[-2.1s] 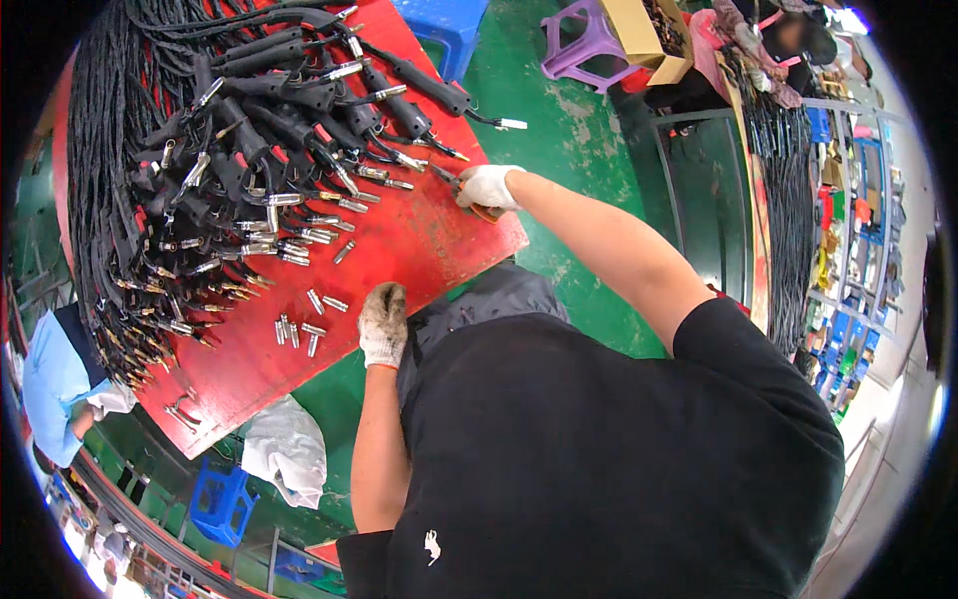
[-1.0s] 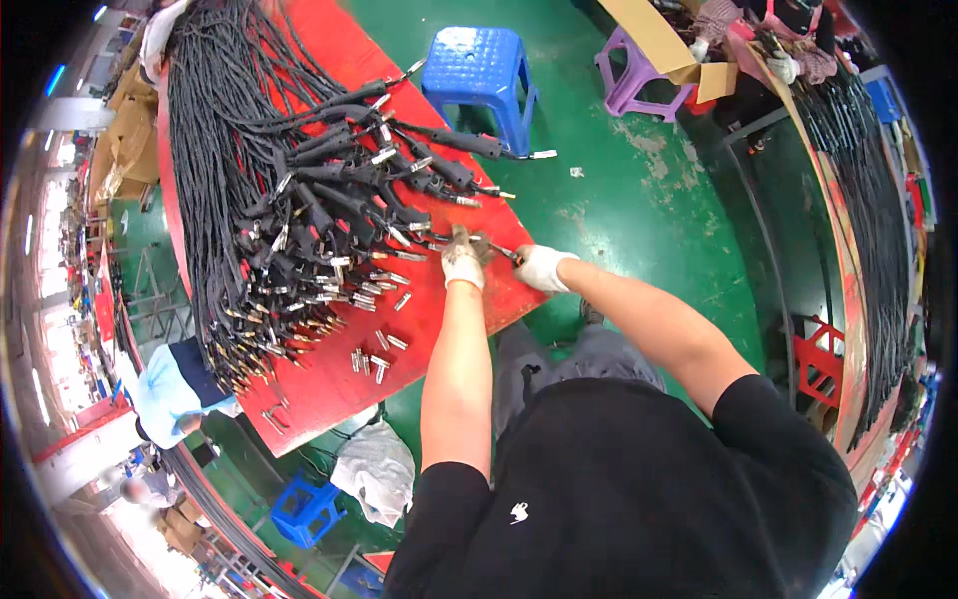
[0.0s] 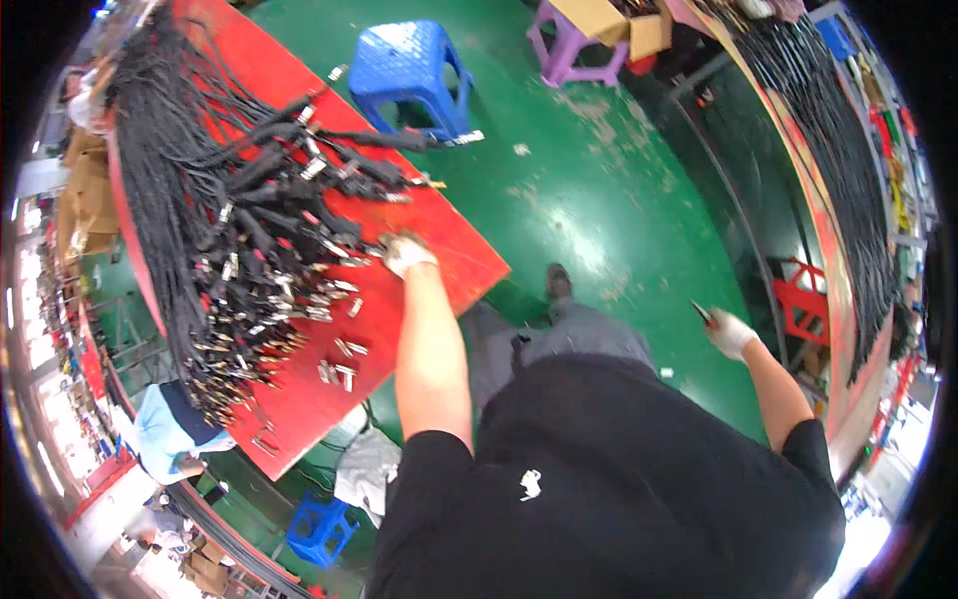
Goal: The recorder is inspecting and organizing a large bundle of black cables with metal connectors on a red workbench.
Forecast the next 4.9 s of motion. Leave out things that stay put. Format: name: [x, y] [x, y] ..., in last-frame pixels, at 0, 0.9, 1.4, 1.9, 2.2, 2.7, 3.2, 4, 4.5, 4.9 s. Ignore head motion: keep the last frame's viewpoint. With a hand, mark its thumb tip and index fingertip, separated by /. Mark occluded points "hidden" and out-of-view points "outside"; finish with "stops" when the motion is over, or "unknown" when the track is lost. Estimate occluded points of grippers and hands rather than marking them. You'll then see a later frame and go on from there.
orange-handled pliers: [705, 316] [493, 232] [757, 366] [468, 226] [461, 221] [730, 356] [668, 289] [554, 246] [733, 335] [525, 235]
thin metal wire: [545, 266] [473, 239] hidden hidden hidden [563, 289] [522, 238] [490, 246] hidden hidden
black welding torch with cable: [341, 226] [382, 210] [379, 211] [378, 213] [383, 210] [378, 215] [381, 209] [378, 217] [392, 202] [392, 202]
left hand: [384, 241]/[379, 242] [429, 223]/[441, 223] [423, 222]/[432, 225] [428, 225]/[433, 224] [431, 222]/[448, 223] [422, 224]/[428, 226] [425, 219]/[431, 226] [430, 225]/[440, 229] [438, 231]/[451, 238] [415, 292]/[423, 291]
right hand: [712, 329]/[718, 329] [486, 239]/[503, 245] [751, 367]/[758, 372] [472, 236]/[481, 233] [456, 230]/[473, 233] [727, 361]/[734, 358] [664, 291]/[669, 283] [546, 256]/[554, 246] [726, 338]/[728, 344] [522, 252]/[530, 251]

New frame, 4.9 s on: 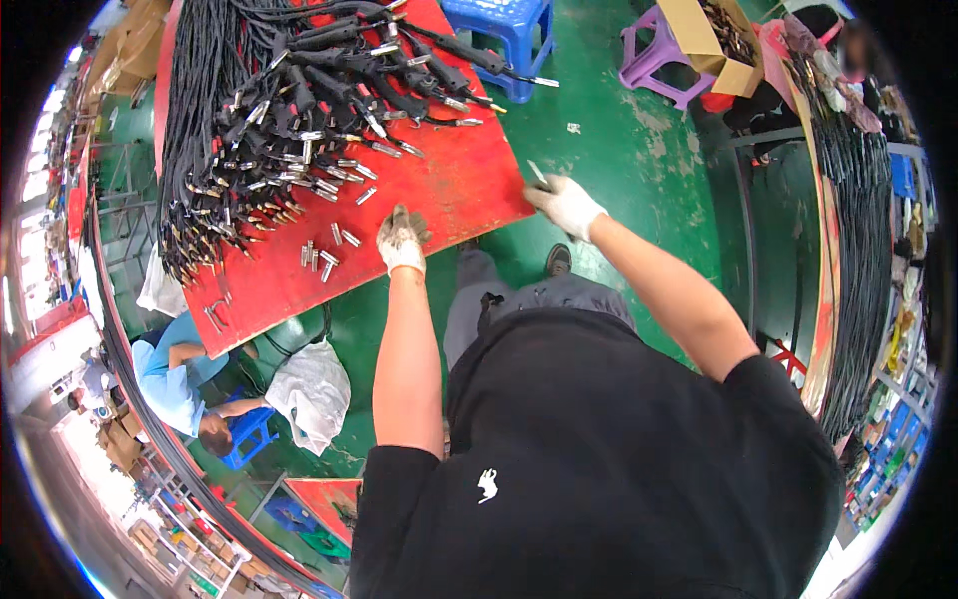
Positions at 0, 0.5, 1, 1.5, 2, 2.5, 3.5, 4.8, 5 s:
orange-handled pliers: [540, 178] [409, 163] [402, 148] [460, 184] [434, 150] [414, 144] [697, 346] [692, 398] [674, 326]
thin metal wire: hidden hidden hidden hidden hidden hidden hidden [547, 277] [498, 216]
left hand: [400, 205]/[408, 208] [374, 169]/[382, 171] [383, 125]/[368, 141] [382, 121]/[377, 143] [390, 118]/[385, 141] [389, 117]/[385, 142] [392, 113]/[383, 135] [391, 114]/[391, 138] [384, 117]/[386, 141]
right hand: [533, 194]/[539, 197] [394, 138]/[392, 152] [386, 152]/[381, 154] [443, 195]/[447, 192] [457, 160]/[454, 153] [438, 158]/[431, 149] [701, 356]/[703, 353] [689, 396]/[690, 405] [671, 329]/[678, 323]

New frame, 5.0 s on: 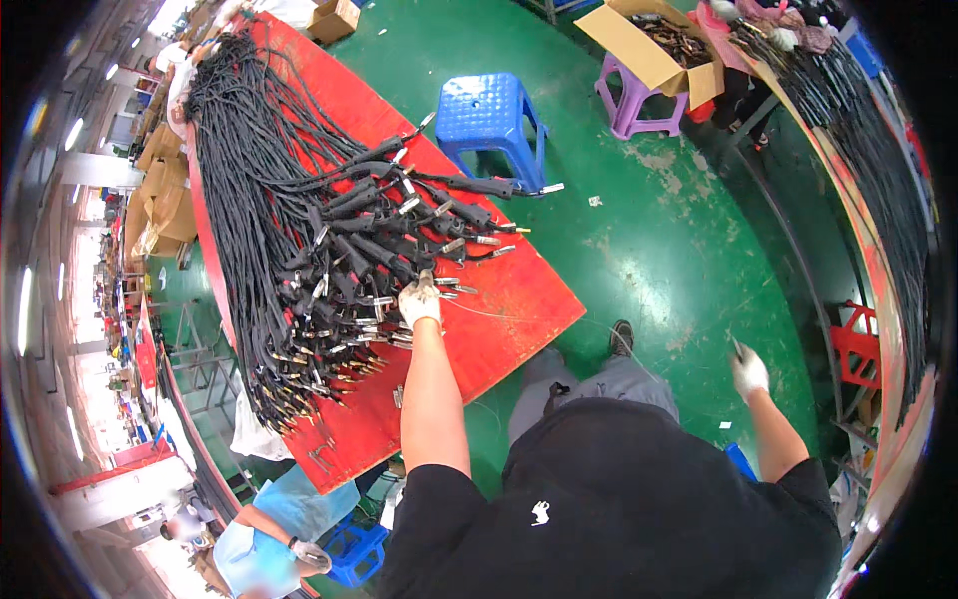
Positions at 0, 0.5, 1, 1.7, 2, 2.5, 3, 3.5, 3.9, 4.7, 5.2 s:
orange-handled pliers: [739, 352] [462, 287] [645, 341] [579, 283] [465, 291] [663, 339] [726, 332] [591, 304] [474, 345] [417, 342] [411, 346]
thin metal wire: [554, 322] [545, 322] [537, 321] [479, 320] [508, 333] [551, 351] hidden hidden hidden hidden hidden
left hand: [427, 268]/[437, 288] [435, 267]/[444, 285] [430, 268]/[435, 288] [427, 266]/[436, 289] [429, 266]/[436, 285] [426, 266]/[435, 287] [462, 328]/[452, 321] [470, 431]/[465, 429] [381, 368]/[392, 362] [357, 330]/[371, 328] [356, 331]/[371, 329]
right hand: [737, 357]/[742, 346] [447, 283]/[451, 300] [635, 342]/[646, 344] [571, 293]/[578, 288] [449, 282]/[446, 294] [653, 350]/[659, 345] [720, 327]/[726, 329] [579, 298]/[570, 293] [475, 362]/[473, 354] [426, 355]/[431, 344] [423, 357]/[429, 347]

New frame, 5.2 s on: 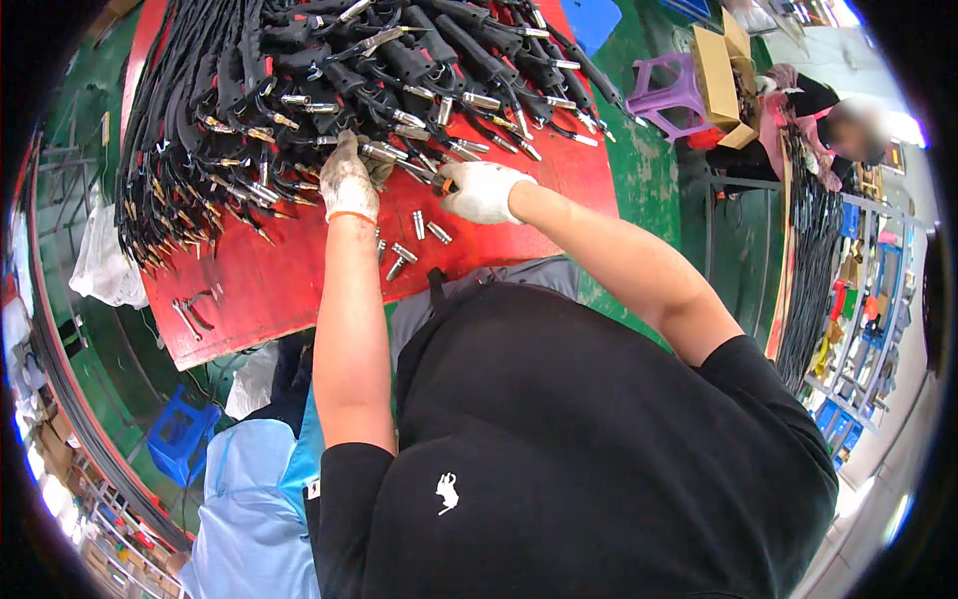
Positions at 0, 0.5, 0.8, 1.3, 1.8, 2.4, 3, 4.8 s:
orange-handled pliers: [436, 180] [433, 172] [426, 177] [496, 221] [474, 233] [447, 188] [427, 179] [488, 218]
silver metal nozzle: [385, 151] [386, 150] [379, 149] [459, 193] [450, 228] stops
silver metal nozzle: hidden hidden hidden hidden hidden hidden [387, 155] [448, 186]
left hand: [346, 130]/[366, 137] [346, 131]/[371, 139] [339, 130]/[360, 135] [338, 141]/[358, 149] [327, 203]/[339, 208] [343, 208]/[351, 210] [383, 202]/[382, 202] [356, 127]/[361, 129]
right hand: [456, 201]/[455, 192] [450, 185]/[451, 177] [434, 204]/[431, 199] [501, 250]/[501, 245] [487, 252]/[484, 243] [447, 208]/[453, 196] [432, 195]/[431, 184] [485, 231]/[486, 240]

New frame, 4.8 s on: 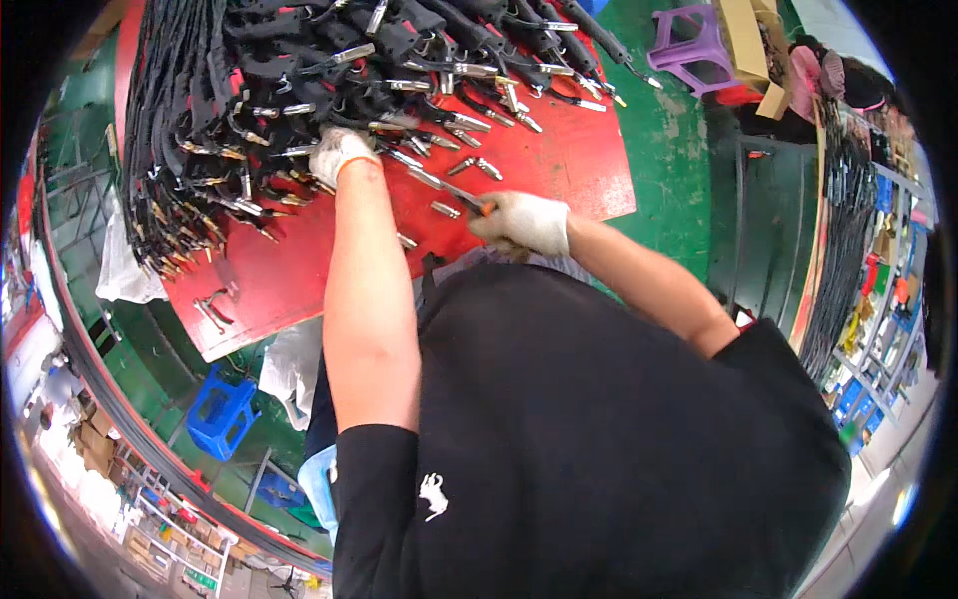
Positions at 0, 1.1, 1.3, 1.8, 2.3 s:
orange-handled pliers: [477, 204] [441, 143] [436, 138] [426, 141] [417, 144]
silver metal nozzle: [427, 178] [451, 205] stops
left hand: [337, 120]/[343, 120] [318, 147]/[338, 143] [335, 133]/[355, 141] [367, 115]/[361, 114] [377, 112]/[370, 109]
right hand: [474, 219]/[478, 226] [447, 173]/[448, 161] [443, 169]/[444, 158] [443, 171]/[443, 165] [453, 161]/[456, 160]

